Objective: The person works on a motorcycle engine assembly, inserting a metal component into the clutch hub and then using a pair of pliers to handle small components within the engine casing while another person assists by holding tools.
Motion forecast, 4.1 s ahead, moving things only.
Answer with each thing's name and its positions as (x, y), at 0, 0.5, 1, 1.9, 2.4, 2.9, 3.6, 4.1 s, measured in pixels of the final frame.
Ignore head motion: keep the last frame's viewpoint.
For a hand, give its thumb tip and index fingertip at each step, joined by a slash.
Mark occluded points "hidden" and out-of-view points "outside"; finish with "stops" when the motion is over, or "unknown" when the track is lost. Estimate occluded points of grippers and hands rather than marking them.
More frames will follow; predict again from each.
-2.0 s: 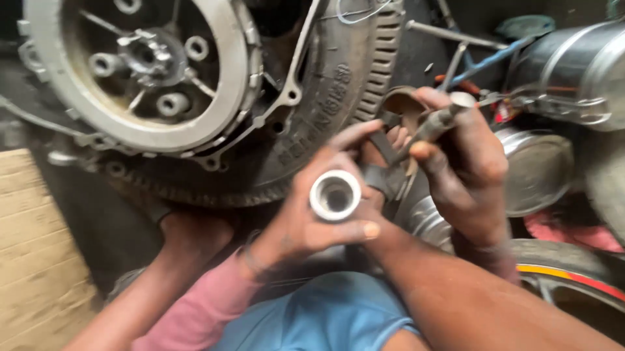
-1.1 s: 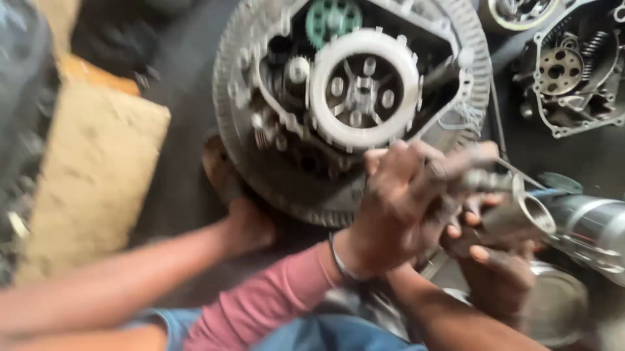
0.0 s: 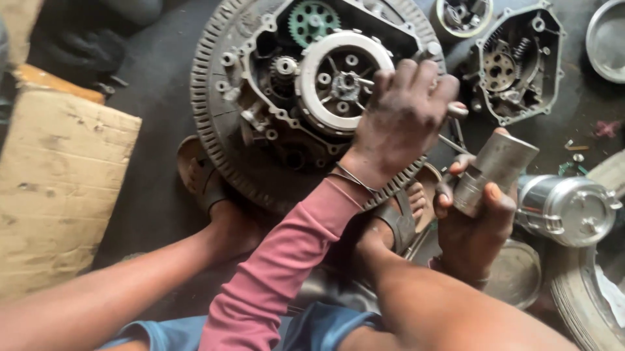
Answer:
thin steel punch: (415, 98) (405, 108) (400, 107) (407, 104) (411, 101) (409, 100) (419, 135) (381, 145)
hollow threaded steel cylinder: (493, 174) (612, 232) (579, 225) (569, 238) (592, 263) (503, 151) (580, 247) (549, 244)
left hand: (442, 98)/(439, 87) (453, 110)/(437, 102) (424, 109)/(424, 99) (431, 102)/(435, 94) (431, 100)/(453, 74) (427, 99)/(447, 73) (473, 158)/(480, 153) (437, 191)/(408, 169)
right hand: (494, 187)/(495, 146) outside/(588, 209) (563, 218)/(557, 188) (563, 242)/(582, 237) outside/(601, 266) (592, 251)/(571, 231) (594, 261)/(565, 238) (543, 261)/(551, 228)

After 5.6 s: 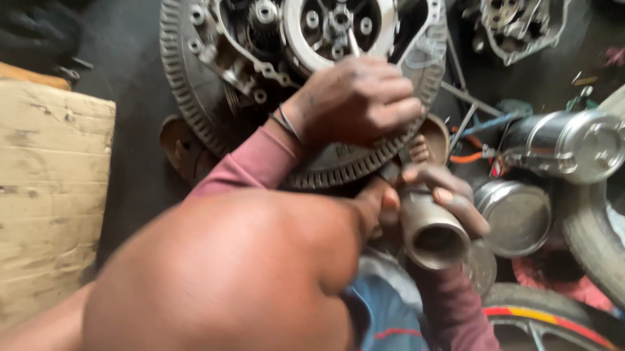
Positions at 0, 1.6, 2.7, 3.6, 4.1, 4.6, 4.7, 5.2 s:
thin steel punch: (366, 78) hidden (401, 55) (391, 43) (389, 51) (396, 49) stops
hollow threaded steel cylinder: (432, 229) (462, 161) (485, 161) (461, 105) (489, 131) (452, 121) (519, 153) (491, 133)
right hand: (380, 186)/(430, 183) (425, 163)/(450, 146) (450, 155)/(471, 148) (426, 107)/(463, 88) (446, 127)/(470, 109) (421, 127)/(450, 107) (480, 147)/(501, 133) (450, 134)/(458, 123)

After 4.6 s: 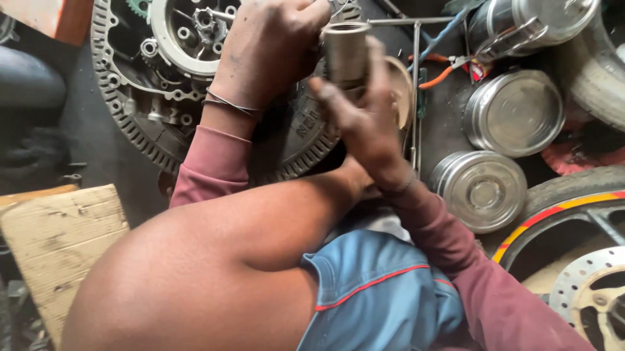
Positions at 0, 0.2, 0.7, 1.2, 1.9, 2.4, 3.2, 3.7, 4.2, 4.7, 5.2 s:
thin steel punch: (269, 25) (270, 27) (269, 25) (278, 32) (87, 51) hidden hidden (218, 127) (321, 33) (278, 12) (276, 23)
hollow threaded steel cylinder: (346, 60) (408, 56) (389, 51) (361, 44) (374, 133) (488, 142) (499, 111) (480, 89) (479, 123) (474, 123) (497, 61)
left hand: (320, 23)/(314, 26) (324, 25)/(316, 24) (307, 28)/(315, 19) (312, 32)/(321, 20) (163, 36)/(121, 40) (10, 240)/outside (96, 189)/(78, 127) (301, 145)/(285, 78) (364, 21)/(364, 26) (326, 3)/outside (321, 15)/(318, 18)
right hand: (318, 82)/(340, 50) (366, 72)/(388, 48) (351, 74)/(358, 59) (333, 78)/(360, 31) (366, 131)/(378, 101) (314, 139)/(322, 106) (389, 147)/(401, 124) (408, 154)/(419, 136) (450, 142)/(461, 124) (463, 122)/(472, 91) (413, 65)/(441, 12)

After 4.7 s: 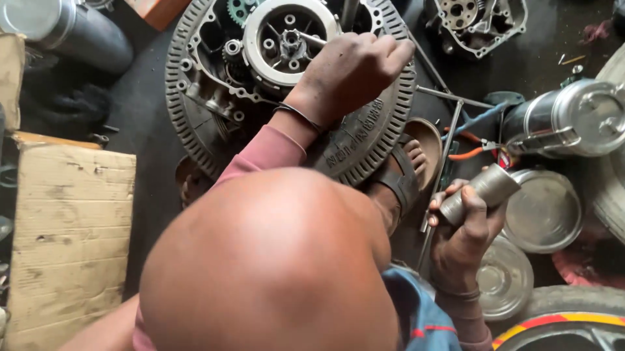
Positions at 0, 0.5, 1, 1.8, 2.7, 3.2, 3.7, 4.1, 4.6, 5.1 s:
thin steel punch: (347, 52) (342, 59) (340, 59) (343, 62) (341, 56) (339, 61) (342, 54) (339, 58) (333, 79) (318, 90)
hollow threaded steel cylinder: (479, 195) (512, 142) (443, 92) (491, 113) (492, 98) (465, 92) (464, 73) (442, 79) (452, 117) (461, 164)
left hand: (386, 58)/(390, 55) (379, 66)/(377, 67) (382, 71)/(379, 69) (391, 68)/(368, 67) (379, 53)/(367, 59) (370, 57)/(362, 66) (370, 55)/(365, 60) (376, 54)/(366, 58) (381, 84)/(358, 91) (335, 114)/(333, 113)
right hand: (470, 190)/(485, 168) (443, 123)/(476, 91) (412, 101)/(443, 82) (474, 121)/(517, 104) (483, 111)/(528, 84) (442, 100)/(479, 68) (430, 84)/(460, 56) (427, 80)/(457, 54) (436, 123)/(484, 82) (427, 183)/(496, 137)

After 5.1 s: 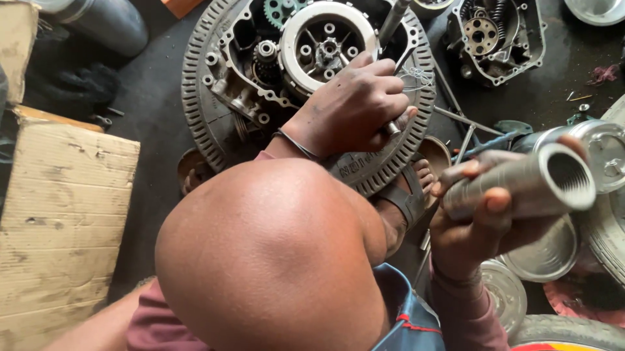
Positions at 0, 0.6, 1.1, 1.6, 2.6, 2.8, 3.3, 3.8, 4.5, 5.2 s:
thin steel punch: (368, 94) (364, 107) (363, 100) (370, 102) (376, 85) (379, 79) (382, 83) (378, 85) (379, 77) (381, 88)
hollow threaded steel cylinder: (522, 185) (498, 282) (445, 216) (434, 213) (500, 208) (526, 216) (557, 258) (527, 171) (434, 134) (544, 192)
left hand: (382, 120)/(380, 119) (388, 134)/(377, 131) (374, 127)/(374, 125) (388, 126)/(384, 124) (425, 95)/(405, 94) (426, 94)/(399, 94) (431, 89)/(407, 91) (432, 92)/(409, 93) (432, 75)/(416, 76) (436, 102)/(411, 96)
right hand: (488, 201)/(558, 162) (505, 254)/(590, 195) (393, 213)/(471, 173) (391, 212)/(473, 175) (493, 209)/(534, 161) (534, 221)/(569, 163) (593, 244)/(585, 208) (544, 177)/(512, 157) (427, 121)/(447, 88) (551, 191)/(558, 147)

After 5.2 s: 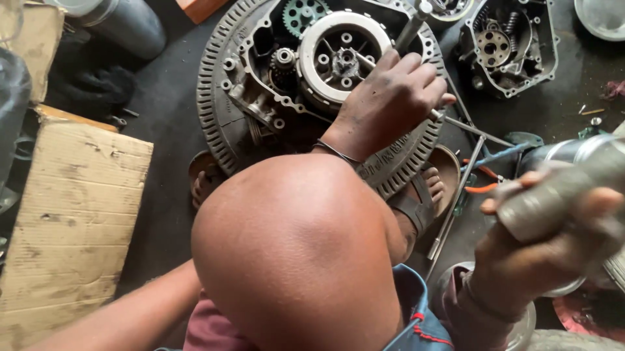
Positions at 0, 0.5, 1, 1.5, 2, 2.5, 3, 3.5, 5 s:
thin steel punch: (396, 86) (404, 77) (395, 78) (412, 66) (373, 105) (365, 109) (368, 106) (367, 107) (376, 89)
hollow threaded steel cylinder: (561, 195) (497, 159) (572, 231) (500, 134) (551, 200) (503, 255) (444, 294) (416, 230) (405, 159)
left hand: (451, 101)/(426, 94) (451, 93)/(427, 88) (451, 90)/(426, 85) (446, 84)/(426, 85) (427, 126)/(403, 123) (419, 133)/(396, 124) (405, 121)/(390, 123) (393, 128)/(390, 127) (410, 120)/(405, 123)
right hand: (571, 194)/(578, 149) (522, 146)/(500, 130) (575, 216)/(544, 191) (523, 132)/(523, 97) (560, 213)/(605, 161) (450, 237)/(553, 209) (387, 254)/(479, 267) (360, 192)/(384, 156) (384, 162)/(434, 149)

